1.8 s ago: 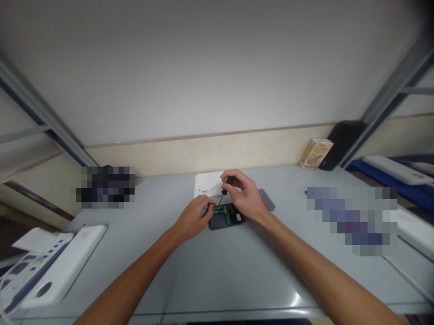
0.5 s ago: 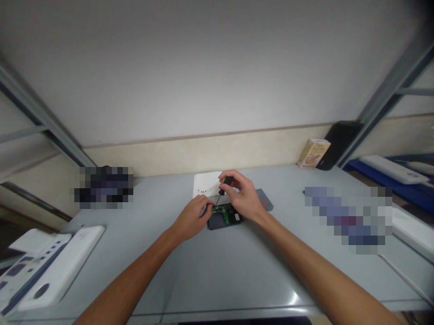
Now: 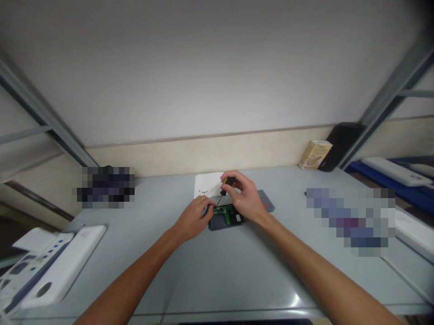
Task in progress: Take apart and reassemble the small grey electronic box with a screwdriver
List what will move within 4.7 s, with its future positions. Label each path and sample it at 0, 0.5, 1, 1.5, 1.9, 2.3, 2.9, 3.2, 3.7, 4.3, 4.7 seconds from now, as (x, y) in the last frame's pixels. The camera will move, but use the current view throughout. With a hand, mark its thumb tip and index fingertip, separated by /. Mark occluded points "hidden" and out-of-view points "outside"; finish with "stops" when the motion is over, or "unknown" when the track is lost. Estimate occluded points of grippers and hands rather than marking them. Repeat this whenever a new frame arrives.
black and yellow screwdriver: (225, 189) (226, 188) (225, 188) (232, 181) (249, 173) (260, 170) (242, 218) (244, 219) (260, 229) (264, 246) (266, 236)
green circuit board: (229, 215) (229, 215) (229, 215) (229, 215) (229, 215) (229, 215) (225, 216) (226, 215) (231, 219) (237, 237) (236, 235)
grey box base shell: (223, 219) (223, 220) (223, 220) (224, 218) (224, 218) (224, 218) (221, 219) (221, 220) (219, 222) (218, 211) (218, 211)
tiny black screw: hidden hidden hidden (213, 202) (216, 199) (218, 196) (221, 192) stops
left hand: (213, 207)/(217, 209) (213, 207)/(217, 209) (213, 207)/(217, 209) (212, 204)/(214, 207) (215, 188)/(217, 189) (220, 190)/(220, 191) (214, 231)/(214, 205) (211, 230)/(210, 203) (210, 231)/(210, 205) (203, 220)/(204, 202) (204, 224)/(208, 209)
right hand: (224, 186)/(221, 180) (224, 185)/(222, 180) (224, 184)/(222, 179) (233, 175)/(234, 169) (251, 164)/(255, 160) (262, 159)/(266, 156) (238, 221)/(229, 206) (238, 228)/(230, 210) (244, 239)/(239, 220) (252, 253)/(242, 233) (256, 231)/(248, 221)

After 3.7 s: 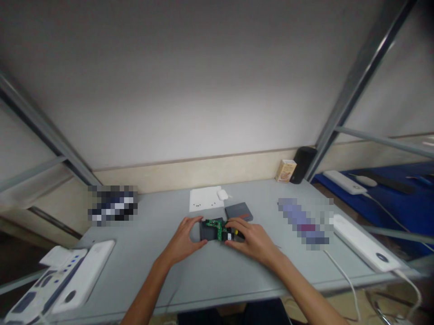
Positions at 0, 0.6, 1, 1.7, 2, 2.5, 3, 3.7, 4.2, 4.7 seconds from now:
black and yellow screwdriver: (240, 235) (243, 248) (245, 240) (246, 246) (244, 247) (246, 238) (243, 246) (244, 247) (227, 229) (227, 228)
green circuit board: (220, 228) (224, 243) (224, 241) (222, 241) (221, 240) (222, 241) (222, 241) (223, 237) (212, 221) (212, 221)
grey box base shell: (211, 231) (210, 222) stops
left hand: (203, 239)/(203, 217) (197, 230)/(198, 215) (198, 233)/(201, 220) (202, 239)/(203, 227) (201, 239)/(203, 227) (197, 234)/(202, 223) (196, 235)/(201, 224) (197, 229)/(195, 215) (196, 214)/(201, 213) (197, 216)/(201, 213)
right hand: (228, 244)/(225, 229) (234, 254)/(227, 239) (238, 236)/(233, 229) (236, 244)/(230, 239) (235, 244)/(230, 240) (240, 232)/(234, 226) (234, 248)/(228, 237) (233, 247)/(227, 233) (218, 229)/(216, 219) (218, 229)/(216, 219)

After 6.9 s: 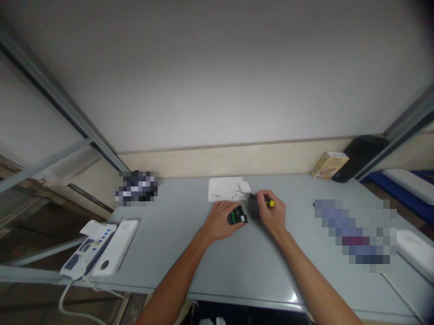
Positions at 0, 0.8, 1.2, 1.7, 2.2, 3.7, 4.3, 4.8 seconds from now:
left hand: (244, 225)/(243, 205) (246, 226)/(243, 207) (225, 203)/(227, 197) (229, 205)/(230, 203) (229, 205)/(229, 205) (232, 208)/(233, 207) (235, 210)/(236, 209) (241, 227)/(241, 205)
right hand: (259, 194)/(256, 196) (254, 193)/(253, 197) (259, 192)/(256, 198) (261, 192)/(257, 200) (260, 193)/(257, 201) (264, 191)/(262, 193) (260, 194)/(261, 185) (263, 194)/(265, 186)

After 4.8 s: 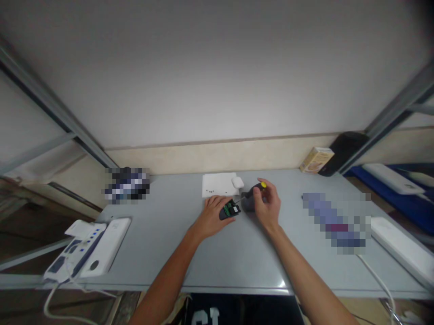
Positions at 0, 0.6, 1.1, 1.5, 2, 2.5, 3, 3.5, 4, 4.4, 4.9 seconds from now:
left hand: (235, 221)/(234, 199) (233, 219)/(234, 199) (232, 217)/(234, 200) (233, 217)/(234, 199) (233, 217)/(234, 200) (233, 218)/(234, 200) (233, 218)/(234, 202) (233, 218)/(234, 202) (233, 217)/(234, 201) (229, 210)/(231, 202) (228, 208)/(230, 208)
right hand: (255, 188)/(257, 180) (248, 192)/(248, 183) (247, 192)/(247, 183) (246, 193)/(247, 183) (246, 193)/(246, 183) (245, 194)/(246, 184) (246, 192)/(248, 183) (248, 192)/(249, 184) (247, 193)/(249, 185) (252, 193)/(254, 185) (253, 192)/(254, 185)

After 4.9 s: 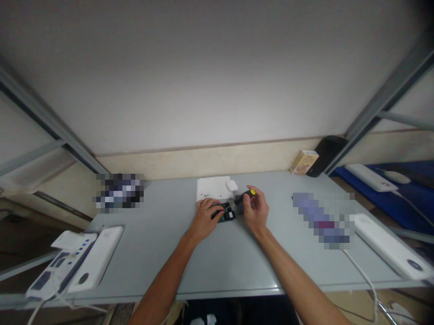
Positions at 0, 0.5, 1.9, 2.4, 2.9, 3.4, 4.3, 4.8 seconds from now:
black and yellow screwdriver: (243, 197) (243, 198) (244, 198) (240, 199) (236, 195) (228, 192) (236, 191) (237, 190)
left hand: (223, 212)/(224, 211) (225, 214)/(226, 207) (229, 221)/(228, 202) (229, 221)/(228, 202) (229, 220)/(226, 211) stops
right hand: (245, 195)/(246, 187) (245, 196)/(246, 188) (244, 196)/(246, 188) (241, 197)/(242, 188) (234, 196)/(233, 187) (224, 193)/(226, 189) (243, 178)/(233, 184) (243, 178)/(235, 183)

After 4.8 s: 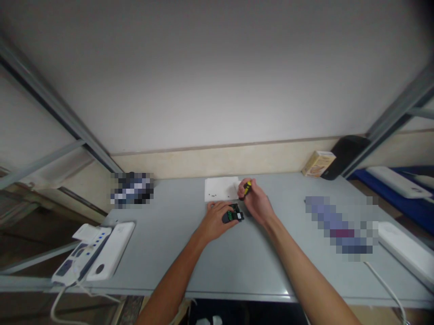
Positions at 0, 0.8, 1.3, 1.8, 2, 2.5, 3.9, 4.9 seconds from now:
black and yellow screwdriver: (245, 191) (249, 190) (234, 207) (242, 195) (249, 192) stops
right hand: (252, 179)/(243, 184) (247, 183)/(248, 187) (231, 209)/(231, 205) (248, 184)/(243, 187) (246, 186)/(249, 191) (247, 187)/(245, 189) (248, 184)/(247, 187) (246, 187)/(248, 188)

